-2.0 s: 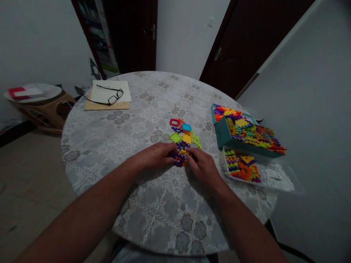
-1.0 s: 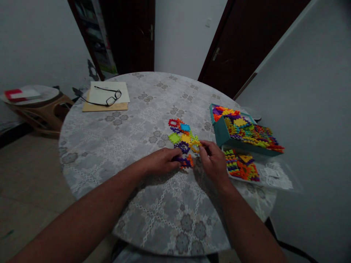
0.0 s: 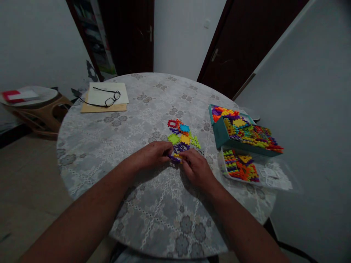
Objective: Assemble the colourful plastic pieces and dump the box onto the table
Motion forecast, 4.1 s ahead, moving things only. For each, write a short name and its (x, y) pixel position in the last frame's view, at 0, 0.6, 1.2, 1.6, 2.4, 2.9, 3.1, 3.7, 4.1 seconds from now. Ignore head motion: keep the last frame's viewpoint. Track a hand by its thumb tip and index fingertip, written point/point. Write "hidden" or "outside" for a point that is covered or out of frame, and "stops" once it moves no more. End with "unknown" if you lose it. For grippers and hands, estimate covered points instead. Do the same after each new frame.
purple square frame piece: (181, 148) (181, 148) (180, 150) (180, 150) (178, 151) (182, 152) (186, 149) (176, 155) (178, 153)
right hand: (183, 160)/(178, 156) (189, 155)/(184, 147) (188, 158)/(185, 155) (187, 158)/(184, 153) (187, 162)/(181, 156) (185, 158)/(181, 156) (189, 156)/(184, 154) (182, 158)/(178, 159) (179, 161)/(177, 154)

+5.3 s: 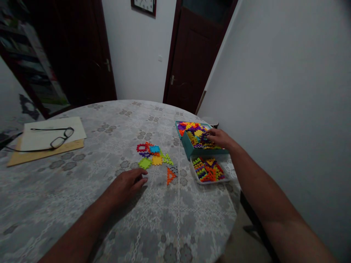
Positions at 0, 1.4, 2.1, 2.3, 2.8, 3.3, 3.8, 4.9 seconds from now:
lime green square piece: (145, 164) (143, 172) (137, 171) (139, 171) (143, 168) (144, 168) (146, 172) (145, 173)
yellow solid square piece: (157, 160) (155, 165) (144, 173) (145, 172) (147, 169) (144, 172) (145, 175) (144, 175)
light blue square piece: (155, 149) (155, 149) (155, 149) (155, 149) (155, 149) (157, 156) (164, 149) (135, 173)
left hand: (146, 179)/(147, 177) (142, 179)/(142, 177) (138, 177)/(142, 167) (142, 176)/(146, 168) (143, 173)/(147, 166) (141, 173)/(145, 167) (141, 177)/(146, 172) (143, 178)/(141, 176)
right hand: (206, 137)/(205, 135) (157, 169)/(156, 168) (148, 170)/(146, 172) (150, 168)/(146, 169) (153, 166)/(149, 165) (158, 160)/(155, 155) (169, 153)/(168, 152) (151, 159)/(148, 158)

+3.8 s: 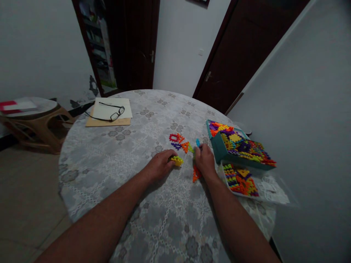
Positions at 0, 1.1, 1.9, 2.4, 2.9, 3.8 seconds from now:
lime green square piece: (177, 160) (176, 160) (173, 154) (174, 156) (176, 158) (197, 161)
yellow solid square piece: (178, 162) (176, 162) (174, 155) (176, 158) (179, 160) (203, 163)
light blue square piece: (198, 143) (172, 158) hidden hidden hidden hidden
red square frame piece: (174, 138) (174, 138) (178, 132) (185, 162) (184, 163) (202, 165)
left hand: (172, 163)/(177, 160) (174, 164)/(172, 162) (173, 158)/(171, 156) (175, 161)/(172, 159) (180, 164)/(177, 161) (184, 167)/(181, 158)
right hand: (199, 148)/(198, 148) (184, 150)/(180, 147) (179, 138)/(177, 137) (187, 166)/(186, 163) (188, 165)/(185, 157) (204, 163)/(202, 157)

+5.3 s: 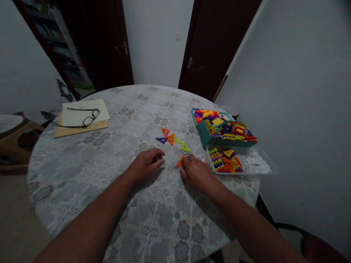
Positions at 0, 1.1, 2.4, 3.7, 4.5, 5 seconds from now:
orange triangle piece: (180, 162) (169, 163) (171, 164) (171, 165) (168, 164) (168, 162)
lime green triangle piece: (185, 148) (185, 148) (182, 147) (168, 162) (164, 162) (165, 160)
orange triangle piece: (171, 139) (171, 139) (171, 139) (171, 139) (173, 141) (167, 156)
left hand: (163, 161)/(164, 157) (166, 163)/(164, 164) (166, 164)/(165, 164) (165, 165)/(167, 162) (163, 164)/(162, 163) (163, 162)/(162, 161)
right hand: (182, 170)/(184, 165) (182, 157)/(184, 152) (183, 154)/(182, 146) (177, 159)/(172, 159) (177, 143)/(175, 143) (173, 156)/(171, 158)

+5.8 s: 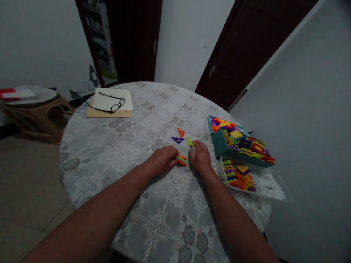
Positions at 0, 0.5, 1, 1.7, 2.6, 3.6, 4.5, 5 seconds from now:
lime green triangle piece: (190, 142) (189, 149) (182, 156) (182, 157) (180, 156) (178, 155) stops
purple triangle piece: (178, 140) (178, 140) (178, 140) (178, 140) (181, 151) stops
left hand: (176, 162)/(177, 160) (177, 163)/(178, 160) (177, 161)/(179, 159) (176, 161)/(182, 155) (176, 164)/(177, 160) (175, 160)/(179, 153) (175, 160)/(176, 157) (176, 160)/(177, 156)
right hand: (192, 151)/(190, 144) (193, 156)/(190, 154) (189, 161)/(184, 160) (187, 158)/(183, 157) (187, 152)/(184, 153) (184, 155)/(181, 156) stops

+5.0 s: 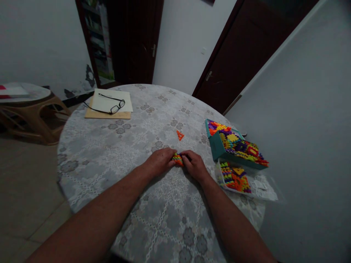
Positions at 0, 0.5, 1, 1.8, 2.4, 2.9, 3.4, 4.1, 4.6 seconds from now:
orange triangle piece: (178, 163) (179, 163) (180, 164) (179, 164) (180, 167) (179, 166) (178, 165) (176, 162) (190, 162)
lime green triangle piece: (178, 161) (179, 161) (180, 161) (178, 162) (179, 164) (179, 163) (178, 162) (177, 160) (191, 159)
orange triangle piece: (178, 159) (179, 158) (180, 159) (178, 159) (179, 162) (179, 161) (178, 159) (177, 159) (192, 157)
lime green triangle piece: (177, 156) (178, 156) (179, 157) (178, 157) (179, 160) (179, 159) (177, 157) (177, 157) (192, 156)
purple triangle piece: (180, 156) (181, 153) (182, 154) (179, 156) (179, 158) (180, 158) (180, 156) (179, 156) (198, 156)
orange triangle piece: (180, 135) (180, 135) (180, 135) (180, 135) (180, 134) (179, 146) (178, 155) (178, 154) (194, 154)
left hand: (175, 163)/(176, 158) (175, 162)/(176, 158) (175, 164)/(178, 157) (174, 162)/(178, 153) (174, 166)/(177, 162) (174, 166)/(178, 160) (174, 164)/(177, 156) (172, 164)/(179, 157) (176, 157)/(175, 151)
right hand: (183, 157)/(180, 156) (186, 153)/(183, 153) (187, 154)/(184, 154) (183, 157)/(179, 156) (181, 138)/(183, 136) (184, 147)/(182, 145) (184, 156)/(180, 154) (176, 165)/(175, 154) (192, 165)/(193, 155)

